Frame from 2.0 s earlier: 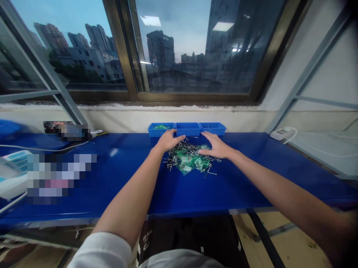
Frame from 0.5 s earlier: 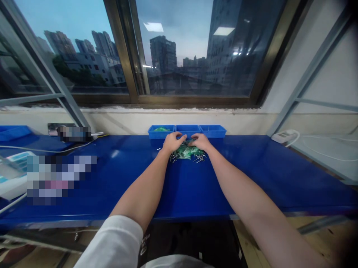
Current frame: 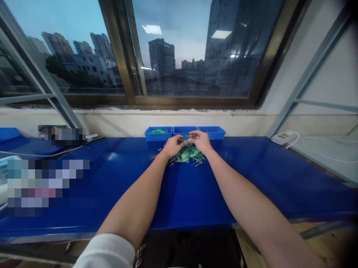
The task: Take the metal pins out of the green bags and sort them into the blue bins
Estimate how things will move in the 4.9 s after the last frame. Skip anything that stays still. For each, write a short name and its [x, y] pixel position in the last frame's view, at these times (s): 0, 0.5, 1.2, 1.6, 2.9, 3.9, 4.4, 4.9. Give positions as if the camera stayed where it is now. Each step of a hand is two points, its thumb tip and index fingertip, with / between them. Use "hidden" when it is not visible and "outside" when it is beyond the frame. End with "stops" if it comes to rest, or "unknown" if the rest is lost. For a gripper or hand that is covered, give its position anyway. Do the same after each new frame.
small green plastic bag: [186, 138] [167, 133] [164, 128] stops
left hand: [186, 143]/[185, 138] [164, 133]/[164, 131] [174, 143]/[174, 141] [177, 144]/[176, 142] [184, 142]/[184, 139] [168, 143]/[167, 144] [174, 143]/[170, 141] [177, 143]/[174, 142]
right hand: [188, 139]/[188, 134] [196, 139]/[195, 139] [191, 144]/[190, 142] [188, 145]/[187, 146] [191, 138]/[190, 140] [202, 140]/[207, 127] [196, 142]/[193, 138] [189, 145]/[188, 145]

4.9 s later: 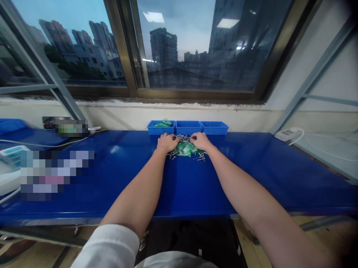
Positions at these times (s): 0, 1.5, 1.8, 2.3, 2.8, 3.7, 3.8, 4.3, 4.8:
metal pin: hidden [190, 134] [187, 134] [200, 128] hidden hidden hidden hidden hidden
left hand: [179, 138]/[176, 137] [186, 137]/[187, 138] [183, 137]/[184, 139] [181, 132]/[180, 130] [177, 135]/[177, 132] [184, 138]/[183, 137] [184, 138]/[183, 138] [184, 137]/[185, 136] [184, 135]/[187, 136]
right hand: [191, 140]/[190, 140] [192, 133]/[190, 134] [189, 136]/[188, 135] [203, 129]/[200, 129] [208, 131]/[207, 125] [197, 140]/[197, 140] [197, 140]/[197, 140] [196, 136]/[195, 137] [189, 134]/[190, 136]

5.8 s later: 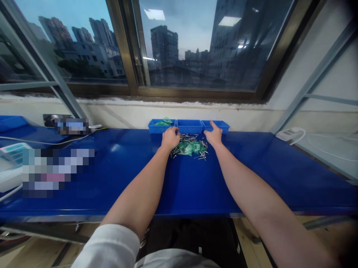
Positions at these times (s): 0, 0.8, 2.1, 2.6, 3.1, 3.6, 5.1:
left hand: [178, 133]/[179, 130] [180, 137]/[181, 134] [183, 138]/[183, 137] [184, 138]/[184, 137] [183, 139]/[184, 137] [184, 138]/[184, 136] [186, 134]/[187, 137]
right hand: [206, 132]/[209, 122] [196, 138]/[193, 138] [195, 140]/[193, 141] [194, 140]/[192, 140] [194, 141]/[191, 138] [192, 139]/[189, 138] [191, 134]/[191, 130]

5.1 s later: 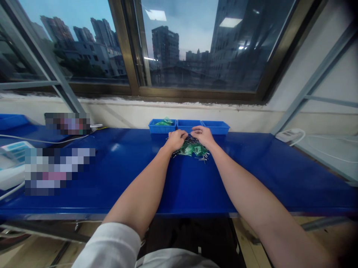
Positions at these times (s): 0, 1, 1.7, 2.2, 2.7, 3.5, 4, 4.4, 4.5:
left hand: [186, 134]/[188, 137] [178, 133]/[178, 131] [180, 134]/[180, 131] [182, 135]/[181, 133] [183, 137]/[183, 135] [185, 137]/[184, 135] [187, 136]/[189, 136] [187, 136]/[187, 135] [186, 135]/[185, 132]
right hand: [191, 134]/[192, 130] [201, 133]/[200, 124] [202, 134]/[205, 123] [195, 139]/[196, 137] [195, 139]/[195, 142] [196, 137]/[197, 139] [192, 131]/[194, 136] [193, 133]/[193, 134] [196, 132]/[196, 132]

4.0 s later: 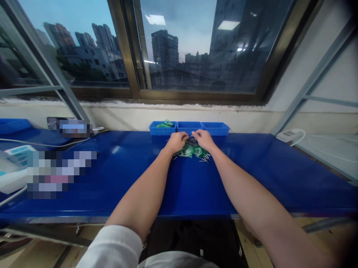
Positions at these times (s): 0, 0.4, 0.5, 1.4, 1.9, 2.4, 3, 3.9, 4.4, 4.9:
metal pin: hidden hidden hidden hidden hidden hidden [190, 134] [202, 132] hidden hidden
left hand: [187, 138]/[189, 138] [187, 137]/[187, 136] [186, 137]/[185, 133] [181, 137]/[181, 136] [183, 139]/[181, 137] [184, 140]/[182, 138] [187, 137]/[187, 132] [182, 136]/[182, 137] stops
right hand: [193, 133]/[194, 137] [193, 135]/[193, 136] [196, 134]/[196, 133] [209, 133]/[214, 123] [196, 139]/[194, 136] [199, 140]/[197, 139] [193, 134]/[191, 134] [199, 132]/[200, 135] [205, 131]/[208, 125] [200, 136]/[202, 130]

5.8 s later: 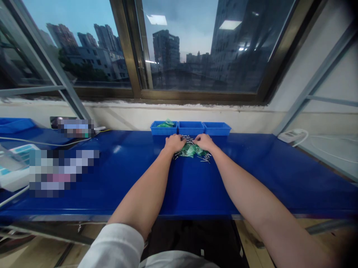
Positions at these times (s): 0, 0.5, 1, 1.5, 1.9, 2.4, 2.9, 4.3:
metal pin: hidden hidden [190, 135] [191, 135] [198, 133] hidden hidden hidden
left hand: [185, 140]/[183, 139] [185, 138]/[183, 136] [188, 136]/[189, 133] [188, 135]/[187, 137] [185, 135]/[185, 134] [184, 136]/[183, 135] [186, 138]/[182, 137] [186, 139]/[185, 137]
right hand: [193, 141]/[194, 142] [195, 137]/[194, 139] [192, 135]/[191, 137] [193, 134]/[193, 135] [201, 131]/[199, 132] [208, 132]/[207, 124] [201, 136]/[203, 126] [192, 139]/[191, 140]

